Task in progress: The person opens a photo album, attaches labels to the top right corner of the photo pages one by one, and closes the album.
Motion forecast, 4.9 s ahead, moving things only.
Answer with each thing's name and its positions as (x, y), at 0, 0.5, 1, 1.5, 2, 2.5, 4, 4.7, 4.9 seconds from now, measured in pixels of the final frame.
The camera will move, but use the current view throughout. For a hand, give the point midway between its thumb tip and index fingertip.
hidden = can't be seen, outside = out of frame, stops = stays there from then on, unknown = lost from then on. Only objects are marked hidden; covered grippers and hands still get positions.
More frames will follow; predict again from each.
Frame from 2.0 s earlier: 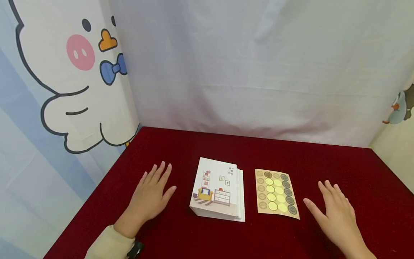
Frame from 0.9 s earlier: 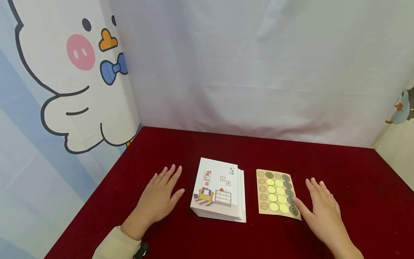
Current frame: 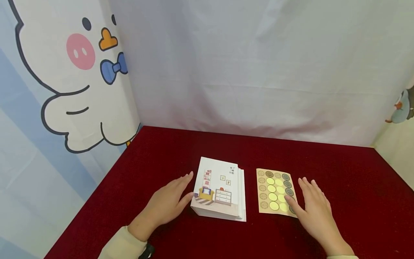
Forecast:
white photo album: (218, 189) (218, 189) (218, 189) (218, 189) (219, 188) (218, 189) (216, 185) (205, 183) (203, 183)
left hand: (191, 181) (194, 183) (200, 192) (202, 195) (202, 195) (202, 195) (195, 188) (185, 189) (183, 188)
right hand: (285, 183) (276, 183) (270, 182) (257, 183) (235, 195) (231, 200) (230, 200) unknown

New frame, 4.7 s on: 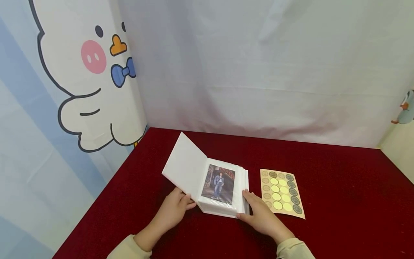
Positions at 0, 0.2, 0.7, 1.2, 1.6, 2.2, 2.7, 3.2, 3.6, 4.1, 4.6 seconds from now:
left hand: (190, 187) (188, 187) (186, 190) (185, 195) (184, 195) (186, 200) (190, 186) (203, 181) (211, 179) (221, 178) (233, 178)

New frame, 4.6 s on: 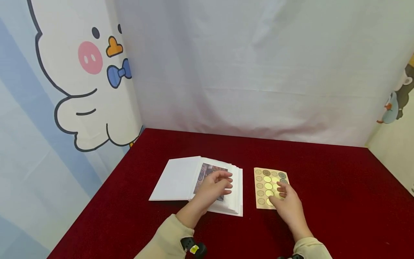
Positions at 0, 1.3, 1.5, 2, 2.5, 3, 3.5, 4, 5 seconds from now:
sheet of round stickers: (273, 190) (272, 188) (273, 189) (273, 188) (273, 187) (274, 183) (272, 180) (266, 176) (255, 173)
round brown sticker: (261, 201) (261, 201) (261, 201) (262, 201) (263, 200) (264, 194) (269, 190) (268, 183) (269, 178)
left hand: (227, 175) (247, 175) (248, 175) (250, 178) (249, 180) (257, 185) (259, 182) (259, 175) (261, 173)
right hand: (269, 186) (278, 185) (279, 185) (285, 185) (288, 184) (286, 185) (276, 183) (267, 179) (263, 176)

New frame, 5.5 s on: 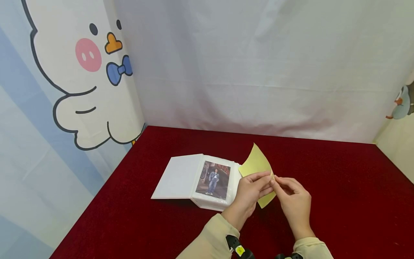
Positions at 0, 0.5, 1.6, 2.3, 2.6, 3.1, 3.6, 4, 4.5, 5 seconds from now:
sheet of round stickers: (258, 172) (258, 172) (257, 172) (262, 173) (265, 175) (269, 176) (274, 178) (268, 183) (273, 179) (277, 177)
round brown sticker: (272, 178) (273, 177) (273, 178) (276, 176) (278, 177) (280, 176) (288, 174) (285, 174) (287, 174) (293, 172)
left hand: (265, 172) (266, 172) (265, 172) (265, 171) (263, 172) (263, 172) (261, 176) (251, 186) (260, 178) (264, 172)
right hand: (267, 176) (268, 175) (269, 176) (272, 174) (274, 174) (276, 173) (283, 171) (281, 171) (281, 171) (288, 169)

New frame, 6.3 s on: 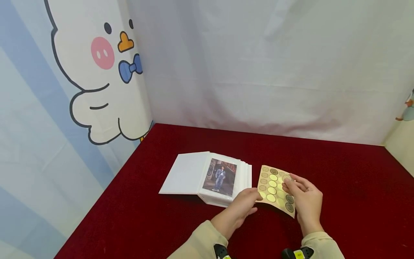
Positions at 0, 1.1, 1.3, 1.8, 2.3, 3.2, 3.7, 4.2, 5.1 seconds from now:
round brown sticker: (287, 178) (279, 175) (279, 175) (275, 176) (274, 175) (264, 173) (257, 170) (252, 169) (245, 166)
left hand: (255, 190) (227, 168) (222, 164) (209, 162) (204, 165) (203, 169) stops
right hand: (280, 174) (272, 172) (272, 171) (270, 172) (268, 172) (261, 169) (253, 165) (250, 165) (242, 162)

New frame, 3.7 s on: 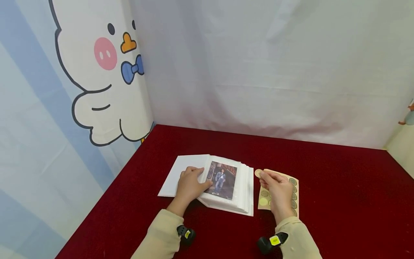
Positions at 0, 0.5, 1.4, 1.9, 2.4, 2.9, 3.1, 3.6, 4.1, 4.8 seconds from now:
round brown sticker: (259, 173) (254, 172) (247, 169) (243, 169) (239, 167) (238, 164) (236, 165) (233, 166) (231, 168) (230, 171)
right hand: (255, 168) (251, 168) (244, 164) (240, 165) (237, 163) (235, 162) (235, 162) (232, 164) (230, 166) (229, 168)

